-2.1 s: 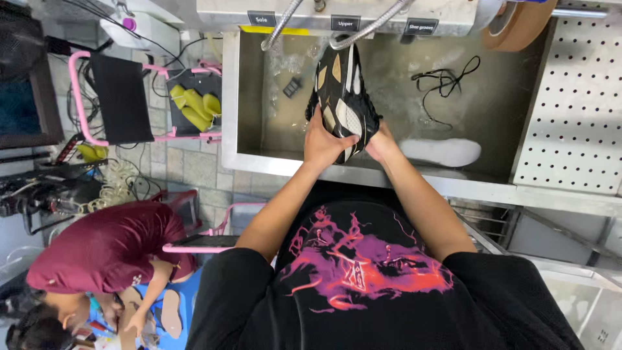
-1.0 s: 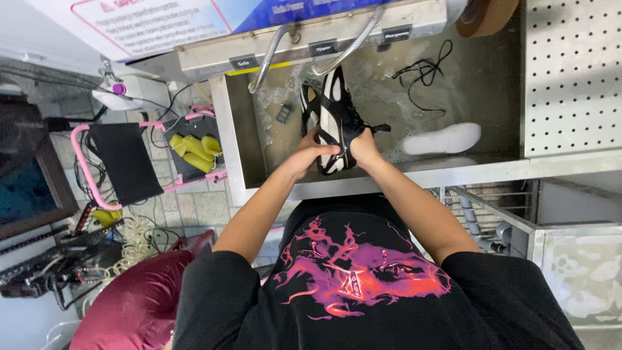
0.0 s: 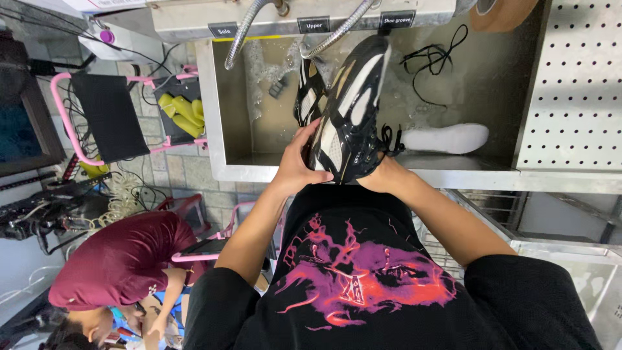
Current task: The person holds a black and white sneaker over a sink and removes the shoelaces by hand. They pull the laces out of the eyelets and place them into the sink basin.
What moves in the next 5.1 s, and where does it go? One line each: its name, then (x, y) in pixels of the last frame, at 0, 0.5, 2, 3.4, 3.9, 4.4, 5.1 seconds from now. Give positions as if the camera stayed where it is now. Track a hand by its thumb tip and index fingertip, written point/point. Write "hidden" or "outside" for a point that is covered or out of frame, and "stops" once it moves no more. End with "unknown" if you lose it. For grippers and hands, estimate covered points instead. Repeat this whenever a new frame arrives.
black and white sneaker: (352, 115) (359, 111) (340, 112) (306, 105) (313, 109) (306, 121) (276, 117)
black shoelace: (389, 140) (389, 133) (366, 121) (316, 95) (332, 119) (324, 136) (350, 113)
white insole: hidden hidden (351, 158) (365, 105) (342, 125) stops
left hand: (330, 177)/(321, 120) (337, 175)/(325, 121) (317, 149)/(323, 127) (289, 135)/(300, 130) (294, 142)/(312, 124) (275, 145)/(291, 134) (249, 139)/(265, 136)
right hand: (347, 166)/(339, 150) (357, 165)/(348, 152) (342, 148)/(336, 136) (375, 106)/(381, 103) (336, 138)/(342, 118) (348, 144)/(349, 133) (463, 91)/(459, 91)

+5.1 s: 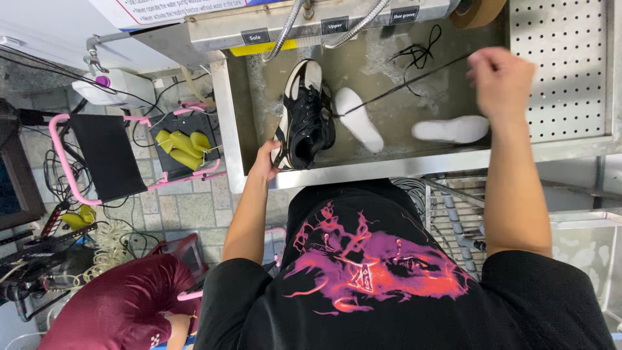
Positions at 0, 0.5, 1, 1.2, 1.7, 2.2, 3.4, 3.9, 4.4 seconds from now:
black and white sneaker: (302, 115) (322, 117) (332, 115) (331, 119) (275, 67) (316, 81) (326, 90) (328, 107) (317, 107)
black shoelace: (374, 99) (349, 124) (365, 129) (378, 126) (354, 93) (344, 90) (364, 103) (358, 119) (344, 118)
left hand: (279, 137)/(292, 135) (302, 156)/(307, 131) (329, 167)/(300, 131) (329, 174)/(300, 137) (306, 151)/(248, 105) (335, 152)/(297, 102) (324, 137)/(323, 99) (316, 144)/(325, 111) (310, 146)/(320, 118)
right hand: (477, 60)/(472, 62) (351, 148)/(349, 123) (374, 124)/(370, 118) (399, 90)/(388, 93) (405, 68)/(404, 67) (389, 114)/(380, 81) (390, 117)/(385, 102) (397, 131)/(392, 129) (376, 139)/(378, 119)

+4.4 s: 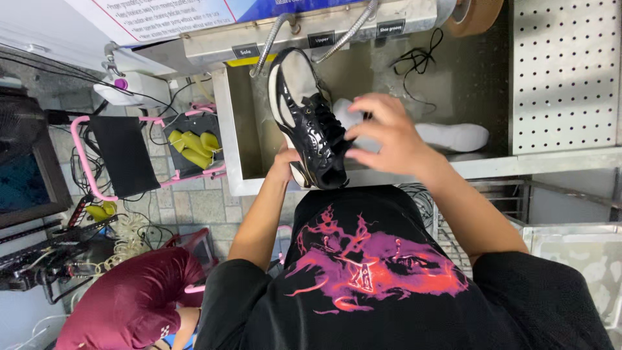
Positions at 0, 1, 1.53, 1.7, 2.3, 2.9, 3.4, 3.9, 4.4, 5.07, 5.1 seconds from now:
black and white sneaker: (306, 119) (296, 122) (310, 111) (308, 101) (311, 98) (307, 110) (291, 114) (275, 132) (276, 142) (291, 111) (297, 112)
black shoelace: (332, 129) (355, 123) (345, 124) (342, 117) (349, 117) (363, 126) (355, 135) (350, 122) (320, 134) (324, 120) (330, 123)
left hand: (298, 157)/(310, 128) (289, 148)/(309, 136) (309, 158)/(314, 119) (306, 148)/(307, 109) (310, 145)/(313, 112) (313, 149)/(298, 110) (300, 146)/(282, 114) (293, 147)/(279, 123) (302, 150)/(287, 123) (299, 153)/(286, 112) (299, 152)/(284, 110)
right hand: (354, 155)/(355, 137) (437, 92)/(434, 93) (365, 123)/(356, 113) (365, 126)/(357, 114) (367, 121)/(363, 116) (394, 91)/(390, 96) (388, 157)/(391, 154) (399, 155)/(404, 129) (352, 142)/(362, 142) (345, 139)/(340, 132) (346, 140)/(344, 133)

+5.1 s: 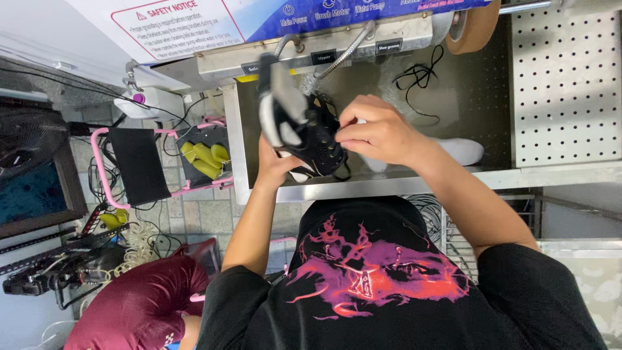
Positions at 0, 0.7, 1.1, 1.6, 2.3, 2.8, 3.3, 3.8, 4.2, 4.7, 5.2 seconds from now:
black and white sneaker: (299, 122) (311, 117) (298, 125) (287, 127) (276, 146) (288, 135) (300, 127) (297, 130) (299, 129) (290, 132) (314, 125)
black shoelace: (328, 131) (365, 132) (365, 133) (328, 135) (332, 122) (314, 135) (331, 129) (340, 125) (335, 142) (357, 130) (333, 126)
left hand: (302, 159)/(287, 119) (316, 145)/(293, 117) (308, 153)/(281, 129) (305, 152)/(274, 131) (287, 175)/(278, 144) (292, 171)/(285, 128) (290, 161)/(294, 124) (285, 156)/(298, 131) (289, 158)/(304, 135) (280, 160)/(294, 136) (305, 162)/(303, 120)
right hand: (344, 147)/(341, 140) (412, 117)/(408, 132) (412, 121)/(414, 133) (345, 142)/(353, 137) (396, 120)/(402, 115) (327, 132)/(324, 127) (354, 100)/(357, 88) (365, 93)/(360, 97) (337, 142)/(336, 142) (417, 96)/(417, 95) (381, 121)/(393, 84)

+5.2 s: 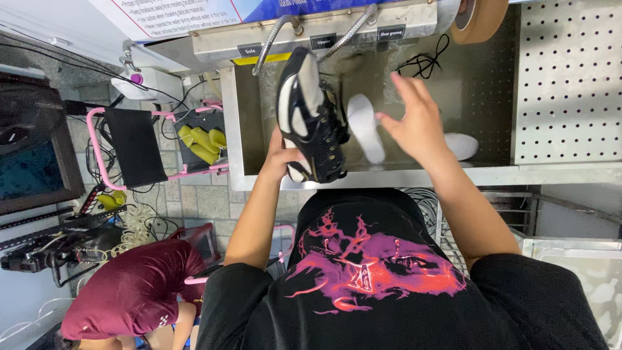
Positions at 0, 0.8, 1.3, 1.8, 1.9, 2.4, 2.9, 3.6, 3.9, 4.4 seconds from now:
black and white sneaker: (310, 117) (326, 111) (324, 110) (345, 123) (345, 124) (314, 120) (311, 117) (287, 139) (293, 138) (311, 113)
black shoelace: (330, 119) (353, 129) (362, 136) (371, 147) (373, 147) (359, 135) (347, 128) (358, 125) (313, 130) (344, 111)
left hand: (299, 155)/(300, 111) (312, 146)/(316, 110) (312, 138)/(302, 102) (337, 147)/(315, 117) (338, 149)/(316, 120) (316, 142)/(289, 122) (317, 140)/(284, 122) (289, 161)/(278, 130) (296, 166)/(289, 122) (305, 144)/(300, 109)
right hand: (380, 116)/(394, 77) (360, 143)/(360, 137) (385, 154)/(387, 143) (376, 167)/(390, 164) (381, 157)/(383, 165) (396, 147)/(397, 145) (366, 122)/(367, 121) (428, 108)/(428, 107) (339, 138)/(329, 120) (365, 88)/(366, 86)

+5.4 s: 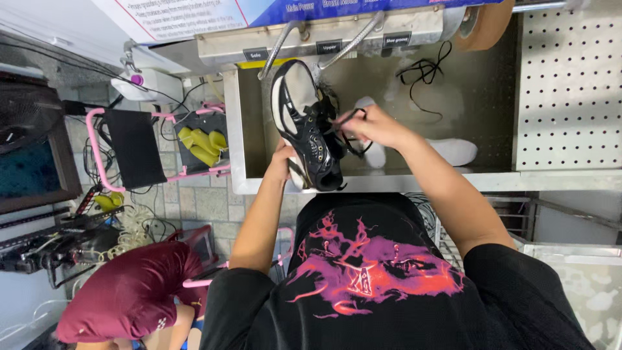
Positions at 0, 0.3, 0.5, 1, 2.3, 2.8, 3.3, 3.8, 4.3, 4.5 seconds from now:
black and white sneaker: (306, 126) (295, 131) (294, 131) (288, 135) (307, 110) (304, 119) (304, 126) (295, 128) (280, 138) (291, 133)
black shoelace: (340, 126) (339, 123) (353, 117) (363, 126) (365, 113) (380, 118) (345, 123) (362, 117) (353, 129) (317, 134)
left hand: (294, 150)/(300, 124) (285, 149)/(298, 125) (284, 150)/(296, 126) (278, 153)/(289, 131) (301, 133)/(282, 111) (302, 143)/(283, 117) (303, 153)/(285, 122) (295, 150)/(280, 123) (275, 166)/(270, 125) (283, 163)/(283, 121)
right hand: (349, 124)/(345, 128) (368, 107)/(366, 104) (400, 88)/(406, 91) (439, 93)/(439, 96) (434, 114)/(425, 104) (490, 83)/(479, 88) (340, 159)/(341, 133) (433, 90)/(433, 94) (390, 114)/(394, 107) (333, 144)/(326, 121)

